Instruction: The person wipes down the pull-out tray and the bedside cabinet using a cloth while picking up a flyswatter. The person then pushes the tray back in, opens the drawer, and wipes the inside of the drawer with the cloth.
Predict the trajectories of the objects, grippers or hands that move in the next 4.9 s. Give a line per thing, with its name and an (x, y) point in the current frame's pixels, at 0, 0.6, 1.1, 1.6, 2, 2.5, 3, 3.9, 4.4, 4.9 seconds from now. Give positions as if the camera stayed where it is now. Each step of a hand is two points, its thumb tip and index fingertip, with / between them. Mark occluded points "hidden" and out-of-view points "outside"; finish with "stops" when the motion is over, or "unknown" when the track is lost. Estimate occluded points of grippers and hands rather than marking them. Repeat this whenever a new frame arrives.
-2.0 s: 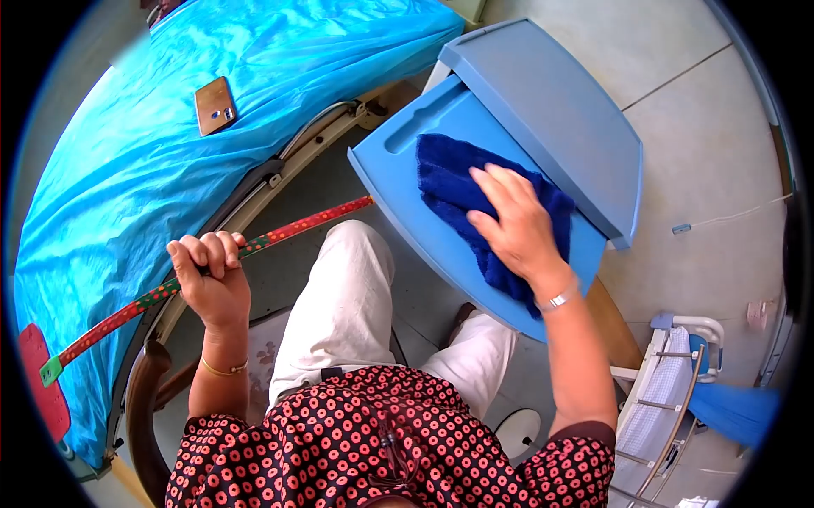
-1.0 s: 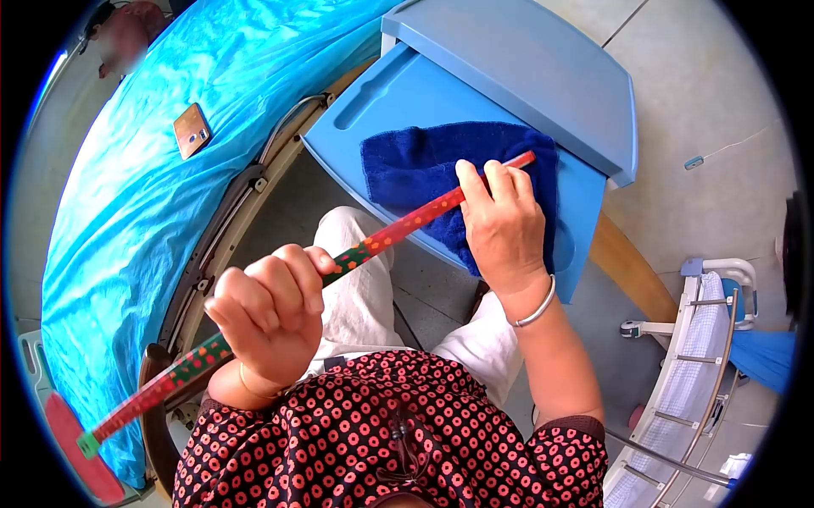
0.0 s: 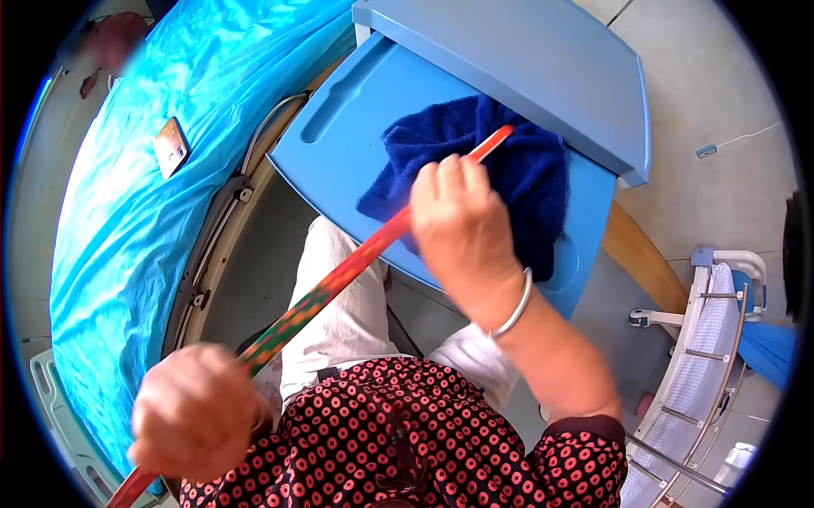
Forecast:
dark blue cloth: (473, 178) (490, 190) (478, 176) (468, 173) (518, 201) (427, 138) (505, 188) (422, 146) (425, 155) (526, 218)
red flyswatter with patterned handle: (235, 371) (251, 318) (257, 308) (272, 286) (296, 304) (231, 289) (220, 324) (156, 270) (210, 150) (229, 145)
left hand: (135, 448)/(210, 441) (147, 325)/(207, 352) (171, 364)/(236, 367) (169, 276)/(219, 309) (198, 337)/(270, 345) (148, 315)/(205, 329) (108, 340)/(182, 373) (116, 244)/(148, 266) (239, 204)/(236, 218) (247, 192)/(245, 202)
right hand: (439, 187)/(444, 173) (449, 170)/(453, 168) (422, 138)/(425, 134) (449, 160)/(452, 153) (482, 162)/(483, 158) (379, 117)/(383, 114) (474, 195)/(480, 187) (381, 108)/(397, 84) (409, 121)/(438, 91) (534, 190)/(552, 167)

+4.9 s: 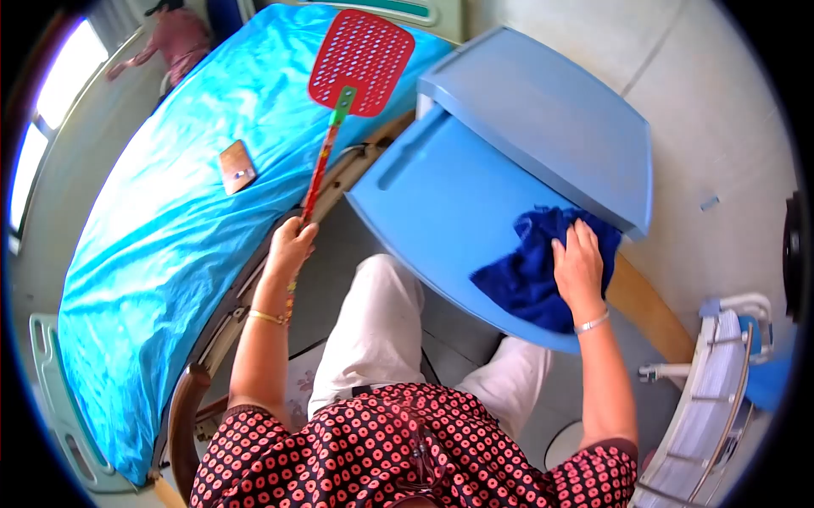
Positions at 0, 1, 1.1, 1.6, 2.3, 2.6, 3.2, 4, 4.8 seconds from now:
dark blue cloth: (547, 267) (453, 219) (484, 231) (549, 310) (481, 264) (455, 206) (473, 240) (529, 261) (522, 264)
red flyswatter with patterned handle: (318, 178) (195, 170) (175, 213) stops
left hand: (317, 222)/(311, 230) (227, 159)/(223, 151) (283, 153)/(282, 142) (475, 281)/(474, 240) (462, 287)/(454, 225) (461, 277)/(451, 212) (507, 256)/(500, 206) (534, 293)/(555, 252) (508, 276)/(536, 250)
right hand: (554, 244)/(569, 226) (446, 181)/(460, 163) (483, 202)/(495, 179) (558, 304)/(573, 288) (435, 213)/(435, 181) (406, 166)/(415, 149) (603, 179)/(608, 169) (607, 179)/(616, 166) unknown

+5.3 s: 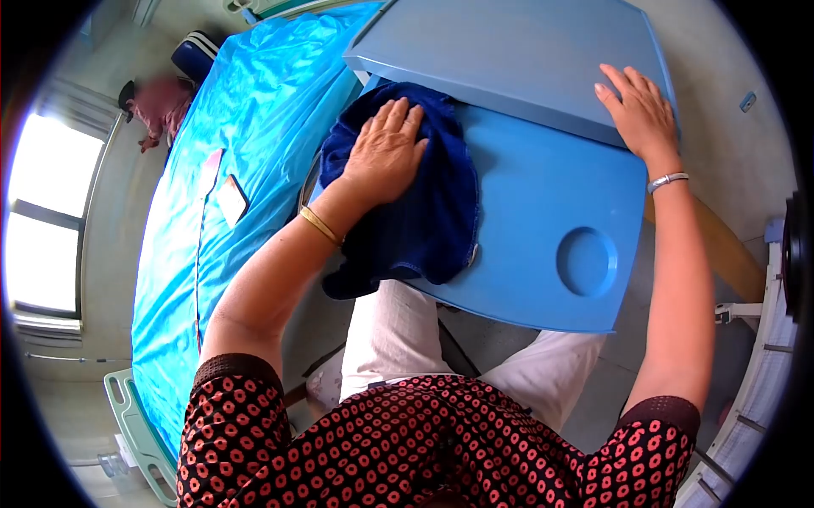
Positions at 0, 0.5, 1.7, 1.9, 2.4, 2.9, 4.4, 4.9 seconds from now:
dark blue cloth: (401, 190) (539, 221) (360, 87) (382, 71) (516, 135) (439, 91) (517, 102) (636, 136)
left hand: (424, 146)/(419, 109) (571, 226)/(582, 178) (314, 43)/(326, 33) (395, 48)/(402, 41) (597, 183)/(607, 163) (441, 37)/(433, 14) (536, 97)/(545, 70) (662, 106)/(650, 99)
right hand: (601, 89)/(611, 67) (604, 83)/(610, 68) (609, 85)/(612, 69) (610, 86)/(613, 70) (616, 77)/(620, 73) (614, 79)/(618, 79) (589, 299)/(597, 294) (586, 304)/(592, 301)

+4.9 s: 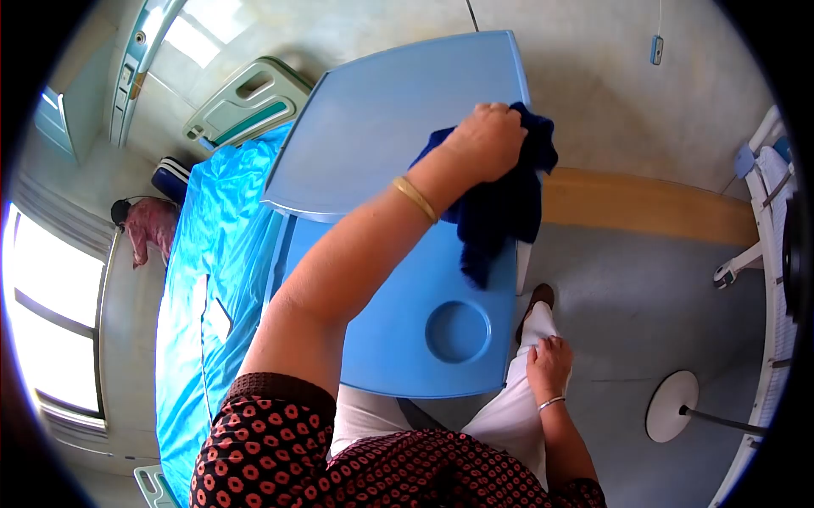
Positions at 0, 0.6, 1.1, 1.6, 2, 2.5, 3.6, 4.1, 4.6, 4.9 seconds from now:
dark blue cloth: (499, 184) (493, 134) (451, 196) (383, 195) (345, 188) (335, 165) (297, 189) (297, 189) (295, 192) (297, 180)
blue pull-out tray: (401, 305) (401, 305) (401, 305) (401, 305) (401, 305) (404, 297) (385, 266) (400, 223) (392, 216) (392, 216)
left hand: (519, 137)/(510, 134) (490, 90)/(510, 84) (463, 160)/(500, 154) (365, 160)/(392, 140) (319, 160)/(335, 140) (313, 137)/(316, 124) (330, 323)/(300, 271) (341, 234)/(292, 196) (305, 207)/(300, 187) (278, 148)/(290, 129)
right hand: (533, 348)/(541, 343) (529, 342)/(540, 342) (527, 347)/(537, 345) (527, 369)/(534, 357) (423, 414)/(415, 398) (388, 381)/(378, 365) (432, 331)/(465, 284) (460, 225)/(458, 178) (454, 156)/(481, 141) (458, 140)/(482, 120)

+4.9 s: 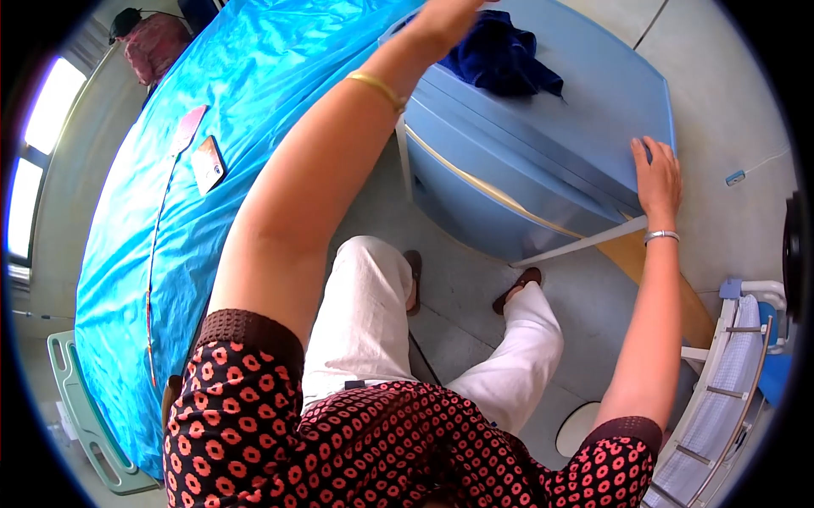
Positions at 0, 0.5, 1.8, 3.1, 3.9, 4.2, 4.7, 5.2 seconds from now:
dark blue cloth: (499, 55) (502, 91) (464, 206) (451, 330) (429, 385) (431, 252) (436, 207) (454, 155)
blue cabinet drawer: (509, 171) (509, 171) (499, 165) (471, 212) (480, 243) stops
left hand: (498, 9)/(508, 3) (515, 82)/(512, 69) (467, 192)/(457, 182) (452, 306)/(464, 288) (425, 386)/(440, 361) (362, 244)/(329, 173) (436, 216)/(443, 197) (400, 51)/(432, 56)
right hand: (634, 142)/(648, 139) (635, 142)/(647, 139) (645, 144)/(650, 140) (643, 146)/(649, 142) (643, 146)/(650, 142) (644, 147)/(649, 144) (642, 145)/(649, 144) (648, 153)/(650, 161)

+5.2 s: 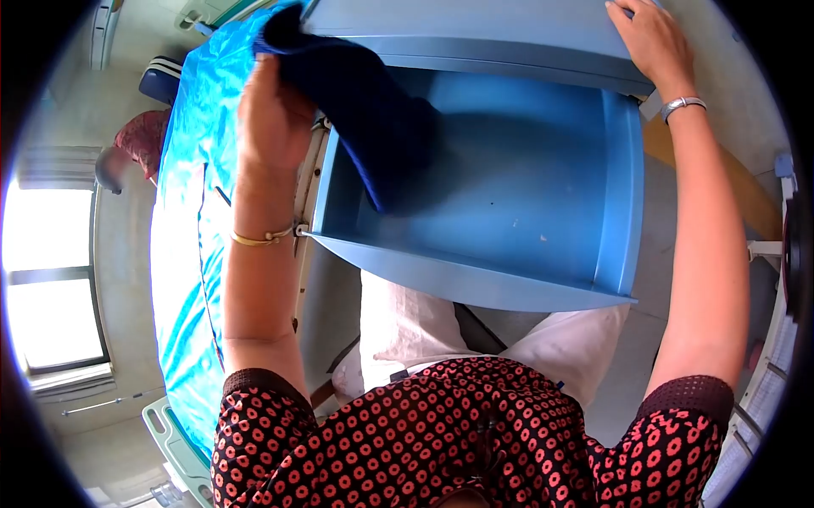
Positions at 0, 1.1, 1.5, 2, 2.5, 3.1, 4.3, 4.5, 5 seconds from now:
dark blue cloth: (362, 114) (464, 183) (457, 180) (444, 134) (483, 64) (644, 51) (453, 178) (453, 183) (474, 205)
left hand: (267, 53)/(305, 35) (480, 217)/(491, 202) (479, 203)/(497, 191) (422, 99)/(433, 88) (396, 5)/outside unknown
right hand: (617, 8)/(628, 18) (617, 9)/(629, 21) (616, 8)/(630, 22) (617, 7)/(628, 20) (626, 2)/(630, 0) (657, 335)/(656, 328) (620, 15)/(632, 8) stops

